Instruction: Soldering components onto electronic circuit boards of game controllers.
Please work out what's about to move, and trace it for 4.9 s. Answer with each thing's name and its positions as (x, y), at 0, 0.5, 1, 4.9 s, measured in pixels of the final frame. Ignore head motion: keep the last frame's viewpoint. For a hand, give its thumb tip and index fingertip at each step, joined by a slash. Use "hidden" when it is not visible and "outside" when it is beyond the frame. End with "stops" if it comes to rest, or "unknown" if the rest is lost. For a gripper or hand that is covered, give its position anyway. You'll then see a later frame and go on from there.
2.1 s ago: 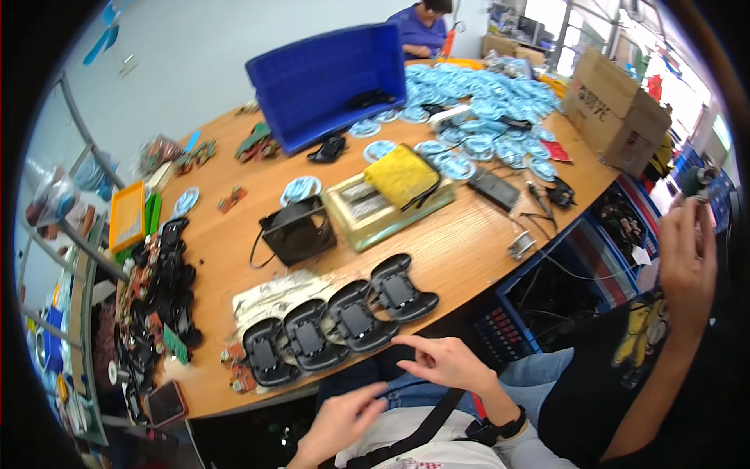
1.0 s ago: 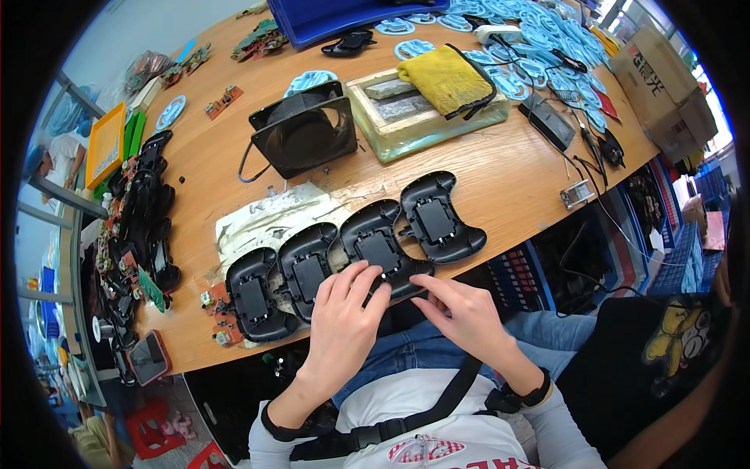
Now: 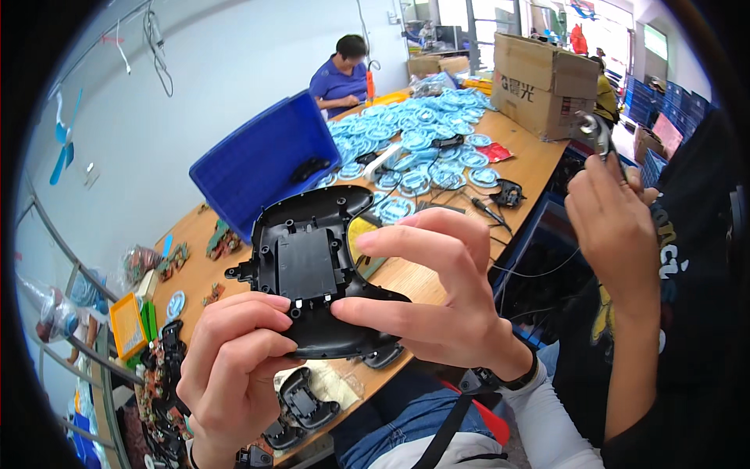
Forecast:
black controller back shell: (311, 270) (326, 245) (311, 333) (351, 380)
left hand: (299, 342)/(278, 342) (309, 326)/(290, 327) (291, 377)/(295, 373) (367, 412)/(363, 409)
right hand: (377, 317)/(359, 308) (390, 293)/(368, 274) (370, 334)/(356, 310) (409, 403)/(406, 394)

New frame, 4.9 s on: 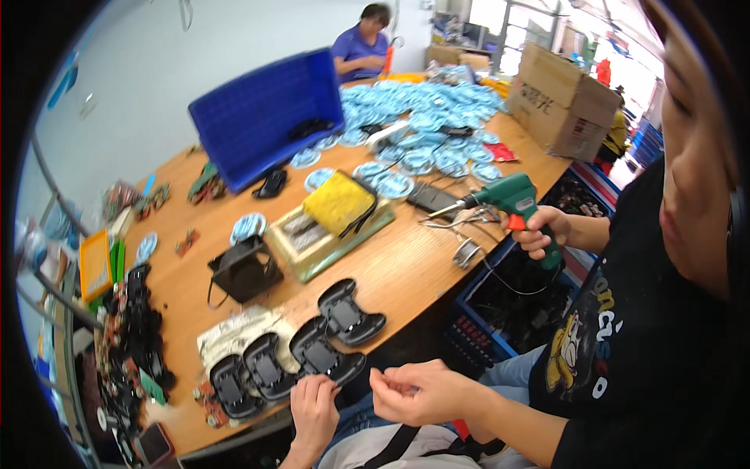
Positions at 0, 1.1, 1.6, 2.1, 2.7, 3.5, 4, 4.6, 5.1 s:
black controller back shell: (323, 355) (315, 341) (315, 341) (315, 341) (315, 341) (315, 341) (315, 341) (315, 341) (285, 347)
black controller back shell: (232, 388) (232, 388) (232, 388) (232, 388) (232, 388) (232, 388) (232, 388) (226, 348) (422, 281)
black controller back shell: (348, 313) (348, 313) (348, 313) (348, 313) (348, 313) (348, 313) (348, 313) (332, 309) (332, 316)
black controller back shell: (268, 368) (268, 368) (268, 368) (268, 368) (268, 368) (268, 368) (268, 368) (268, 368) (249, 363)
brown circuit board with joysticks: (210, 405) (210, 405) (210, 405) (210, 405) (210, 405) (215, 414) (207, 423) (278, 362) (346, 301)
left hand: (335, 392)/(333, 388) (350, 439)/(345, 432) (338, 436)/(341, 427) (279, 460)/(290, 446) (175, 410)/(154, 378) (247, 440)/(227, 404) (241, 436)/(236, 418) (204, 387)/(197, 377) (385, 303)/(380, 289)
right hand: (384, 390)/(383, 380) (385, 343)/(378, 339) (386, 350)/(369, 357) (392, 384)/(371, 414) (244, 414)/(232, 428) (256, 413)/(245, 418) (228, 434)/(223, 438) (237, 398)/(219, 411) (348, 380)/(347, 342)

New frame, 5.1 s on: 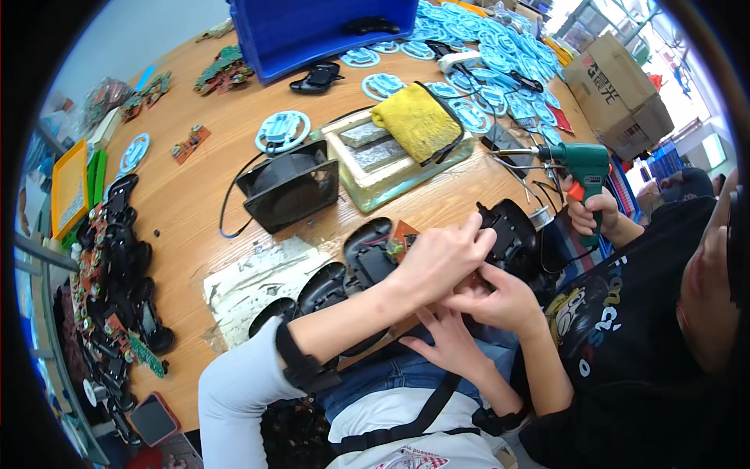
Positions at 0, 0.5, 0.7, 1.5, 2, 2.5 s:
black controller back shell: (328, 299) (358, 330) stops
black controller back shell: (510, 240) (475, 239) stops
black controller back shell: (274, 319) (287, 355) (287, 355) (287, 355) (287, 355) hidden
brown circuit board with joysticks: (402, 240) (425, 260) (420, 258) (420, 258) (420, 258) hidden
left hand: (467, 258)/(470, 242) (414, 289)/(427, 251) (366, 288)/(374, 256) (350, 327)/(362, 293) (343, 336)/(363, 299) (339, 334)/(359, 297)
right hand: (405, 341)/(410, 297) (419, 352)/(422, 310) (416, 348)/(415, 312) (415, 376)/(407, 360) (427, 253)/(424, 252) (459, 252)/(461, 248)

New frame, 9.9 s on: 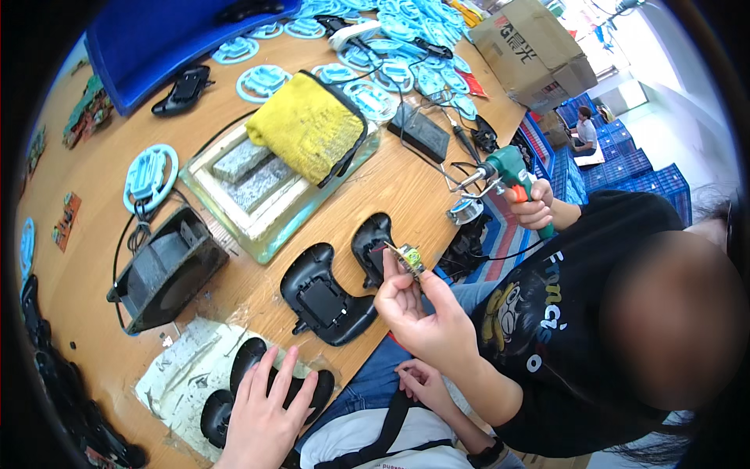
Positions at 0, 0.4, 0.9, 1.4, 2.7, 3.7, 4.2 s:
black controller back shell: (375, 249) (375, 249) (375, 249) (312, 282) (462, 292) (406, 353) (355, 384)
brown circuit board with joysticks: (408, 260) (408, 260) (408, 260) (408, 260) (426, 312) hidden hidden
brown circuit board with joysticks: hidden hidden hidden hidden (75, 328) (344, 265) hidden
left hand: (305, 414)/(314, 379) (300, 414)/(301, 381) (221, 434)/(192, 408) (294, 442)/(268, 424) (95, 373)/(70, 353) (342, 301)/(325, 264) (344, 422)/(325, 392)
right hand: (394, 361)/(388, 359) (337, 327)/(309, 317) (192, 444)/(157, 430) (166, 460)/(157, 452) (241, 397)/(228, 412) (370, 342)/(367, 326) (404, 429)/(410, 427)

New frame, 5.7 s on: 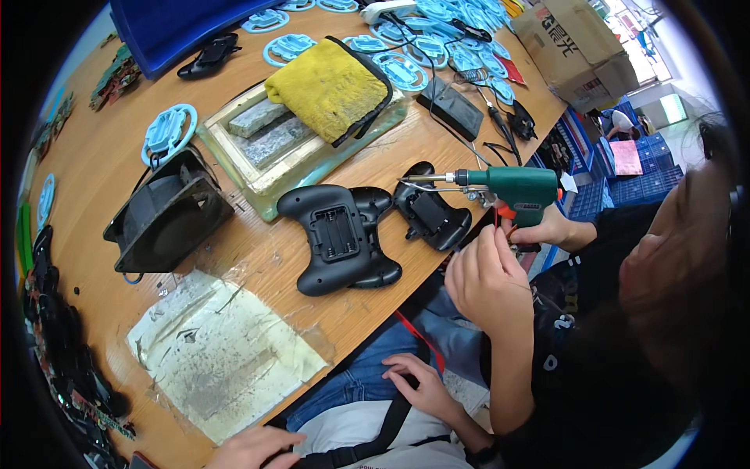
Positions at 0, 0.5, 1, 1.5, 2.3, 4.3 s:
left hand: (297, 461)/(300, 447) (319, 406)/(326, 390) (312, 416)/(322, 396) (313, 418)/(321, 398) (313, 419)/(322, 399) (318, 408)/(326, 395)
right hand: (392, 376)/(388, 363) (402, 366)/(397, 355) (403, 361)/(399, 353) (406, 358)/(404, 353) (408, 358)/(405, 353) (438, 274)/(428, 266)

